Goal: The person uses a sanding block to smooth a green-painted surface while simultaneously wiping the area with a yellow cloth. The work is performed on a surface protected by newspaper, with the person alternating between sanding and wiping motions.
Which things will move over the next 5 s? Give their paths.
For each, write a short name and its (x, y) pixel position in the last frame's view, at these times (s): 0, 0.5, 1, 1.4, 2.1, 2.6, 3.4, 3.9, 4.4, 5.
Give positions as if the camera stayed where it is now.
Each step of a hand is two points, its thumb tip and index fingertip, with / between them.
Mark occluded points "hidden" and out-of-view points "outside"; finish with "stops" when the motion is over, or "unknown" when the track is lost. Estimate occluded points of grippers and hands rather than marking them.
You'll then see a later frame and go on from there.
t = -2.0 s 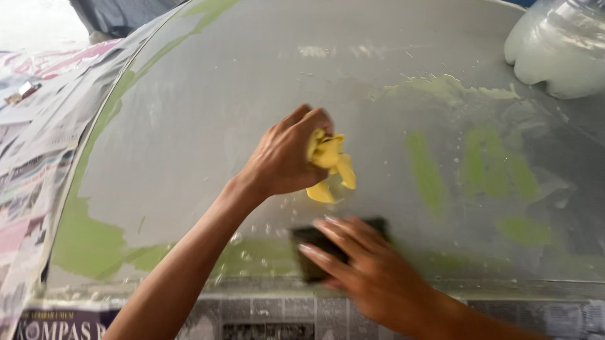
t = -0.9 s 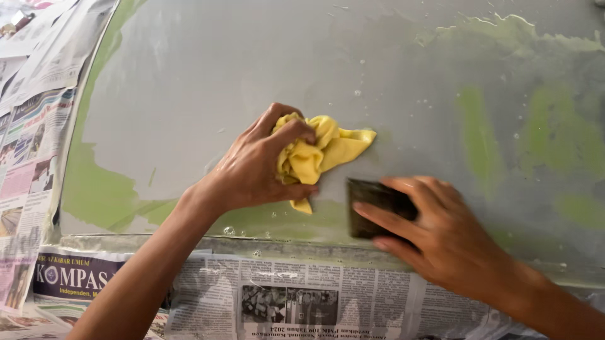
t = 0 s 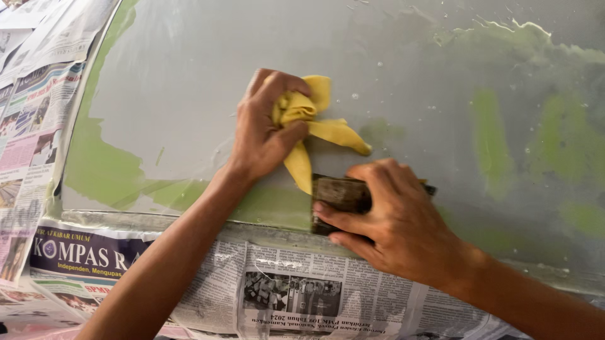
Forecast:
yellow cloth: (304, 121) (301, 123) (312, 127) (302, 127) (309, 126) (312, 128) (280, 163) (269, 87) (264, 91) (256, 86)
black sanding block: (364, 206) (401, 208) (373, 200) (378, 205) (377, 203) (401, 205) (357, 179) (330, 184) (326, 186) (347, 196)
left hand: (298, 126)/(303, 93) (294, 126)/(297, 92) (302, 140)/(313, 107) (289, 133)/(299, 102) (294, 131)/(305, 101) (305, 143)/(308, 101) (301, 198)/(286, 158) (277, 102)/(259, 73) (270, 103)/(256, 67) (272, 104)/(253, 59)
right hand: (339, 249)/(326, 217) (362, 250)/(346, 215) (356, 244)/(340, 212) (361, 249)/(342, 217) (354, 243)/(342, 211) (366, 236)/(352, 205) (329, 213)/(323, 184) (310, 219)/(296, 189) (294, 215)/(283, 188) (315, 233)/(296, 202)

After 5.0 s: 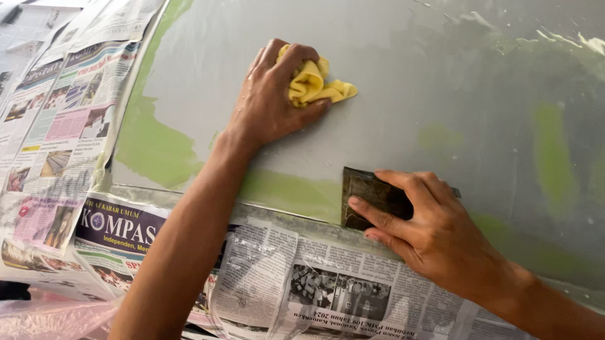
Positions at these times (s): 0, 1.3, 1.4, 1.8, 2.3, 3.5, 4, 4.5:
yellow cloth: (312, 83) (316, 82) (316, 83) (319, 80) (313, 82) (269, 98) (278, 102) (298, 92)
black sanding block: (393, 204) (392, 194) (392, 195) (358, 184) (346, 202) (420, 195) (351, 190) (313, 168)
left hand: (324, 103)/(315, 57) (330, 104)/(318, 57) (329, 106)/(317, 56) (327, 100)/(316, 51) (305, 110)/(316, 64) (267, 124)/(280, 76) (280, 128)/(300, 74) (297, 114)/(316, 50)
right hand: (354, 235)/(339, 202) (361, 229)/(349, 194) (361, 228)/(349, 194) (320, 216)/(323, 180) (317, 228)/(321, 201) (380, 222)/(373, 189) (316, 223)/(322, 194) (282, 204)/(286, 173)

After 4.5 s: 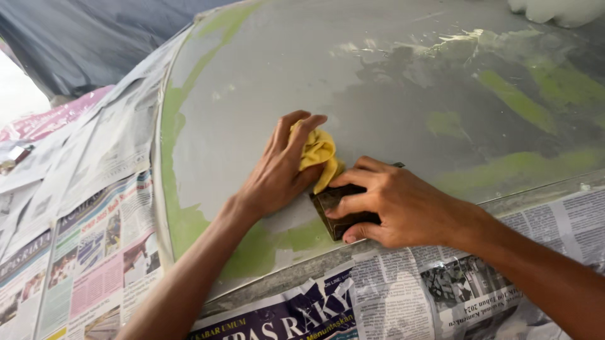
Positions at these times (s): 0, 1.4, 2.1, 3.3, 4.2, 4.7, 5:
yellow cloth: (318, 151) (401, 151) (347, 171) (354, 136) (370, 119) (380, 115) (379, 114)
black sanding block: (359, 202) (338, 218) (302, 224) (304, 229) (290, 234) (302, 226) (289, 234)
left hand: (322, 169)/(321, 116) (352, 256)/(350, 194) (313, 251)/(320, 215) (309, 270)/(325, 234) (295, 267)/(313, 236) (315, 255)/(328, 224) (299, 262)/(309, 231)
right hand: (352, 246)/(337, 220) (386, 186)/(396, 134) (331, 198)/(329, 171) (344, 149)/(336, 137) (355, 137)/(363, 110) (368, 125)/(374, 106) (365, 122)/(370, 107)

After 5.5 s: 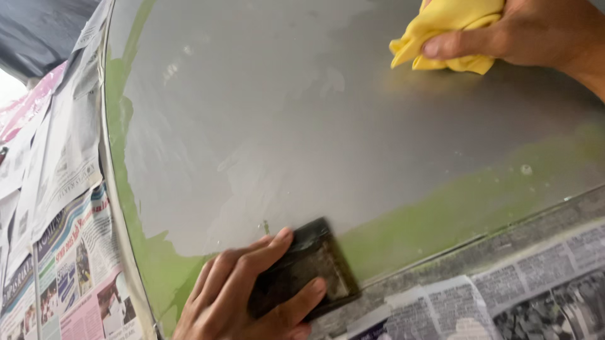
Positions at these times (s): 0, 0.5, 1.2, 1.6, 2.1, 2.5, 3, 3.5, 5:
yellow cloth: (449, 33) (446, 43) (460, 30) (457, 30) (459, 31) (455, 24) (476, 9) (457, 33) (463, 22)
black sanding block: (291, 276) (303, 287) (398, 207) (375, 204) (365, 195) (374, 186) (383, 182) (329, 226) (342, 229)
left hand: (335, 319)/(349, 274) (341, 329)/(350, 287) (394, 268)/(414, 231) (379, 268)/(396, 229) (379, 241)/(395, 205) (385, 234)/(410, 198) (412, 235)/(433, 180) (362, 273)/(374, 224) (371, 280)/(381, 233)
right hand: (424, 58)/(424, 34) (429, 64)/(429, 35) (430, 54)/(437, 12) (433, 55)/(437, 6) (436, 59)/(442, 10) (435, 61)/(437, 13) (458, 46)/outside (443, 59)/(446, 13) (445, 60)/(443, 15)

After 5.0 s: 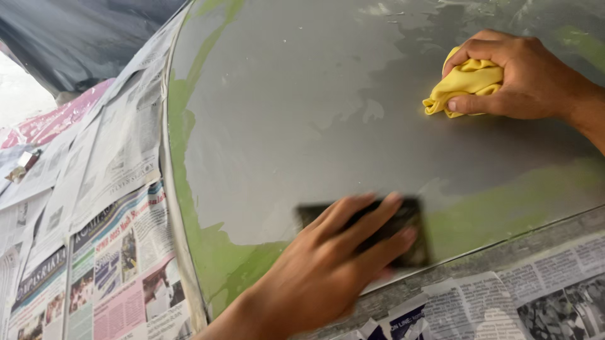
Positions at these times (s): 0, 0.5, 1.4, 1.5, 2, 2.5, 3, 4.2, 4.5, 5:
yellow cloth: (466, 83) (468, 82) (470, 84) (461, 91) (458, 96) (459, 88) (454, 97) (459, 89) (465, 88) (465, 90)
black sanding block: (365, 234) (343, 246) (340, 252) (283, 291) (300, 277) (311, 284) (367, 251) (303, 276) (395, 213) (382, 222)
left hand: (387, 280)/(398, 238) (362, 290)/(374, 249) (359, 295)/(373, 251) (314, 335)/(325, 281) (329, 313)/(345, 266) (344, 324)/(359, 275) (402, 298)/(413, 259) (340, 322)/(357, 279) (421, 253)/(437, 220) (401, 264)/(417, 230)
right hand: (451, 110)/(450, 76) (452, 111)/(451, 76) (456, 111)/(452, 78) (454, 113)/(447, 82) (452, 117)/(444, 86) (453, 117)/(444, 85) (452, 120)/(444, 91) (453, 113)/(447, 83) (452, 111)/(446, 76) (455, 114)/(446, 82)

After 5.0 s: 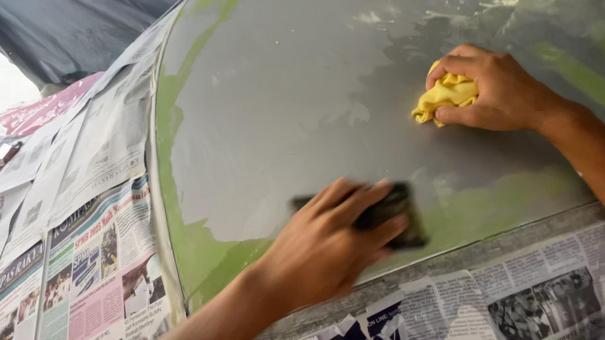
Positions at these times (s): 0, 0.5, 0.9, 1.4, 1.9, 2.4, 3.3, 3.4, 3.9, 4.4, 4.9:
yellow cloth: (446, 96) (442, 99) (443, 101) (446, 103) (444, 93) (469, 104) (561, 99) outside (558, 94) (536, 91) (528, 96)
black sanding block: (364, 220) (325, 249) (380, 218) (386, 206) (435, 162) (248, 276) (407, 218) (341, 251) (398, 240) (381, 234) (423, 215)
left hand: (381, 261)/(396, 228) (339, 295)/(356, 258) (389, 262)/(407, 231) (399, 242)/(418, 212) (463, 196)/(476, 175) (279, 336)/(287, 278) (432, 255)/(445, 237) (363, 296)/(379, 266) (424, 291)/(433, 257) (435, 271)/(433, 237) (461, 254)/(454, 222)
right hand: (436, 119)/(429, 88) (435, 124)/(429, 93) (433, 126)/(428, 96) (435, 126)/(432, 95) (432, 114)/(429, 85) (462, 123)/(475, 84) (543, 114)/(587, 76) (600, 102)/outside (545, 114)/(567, 74) (523, 114)/(548, 74) (523, 116)/(544, 84)

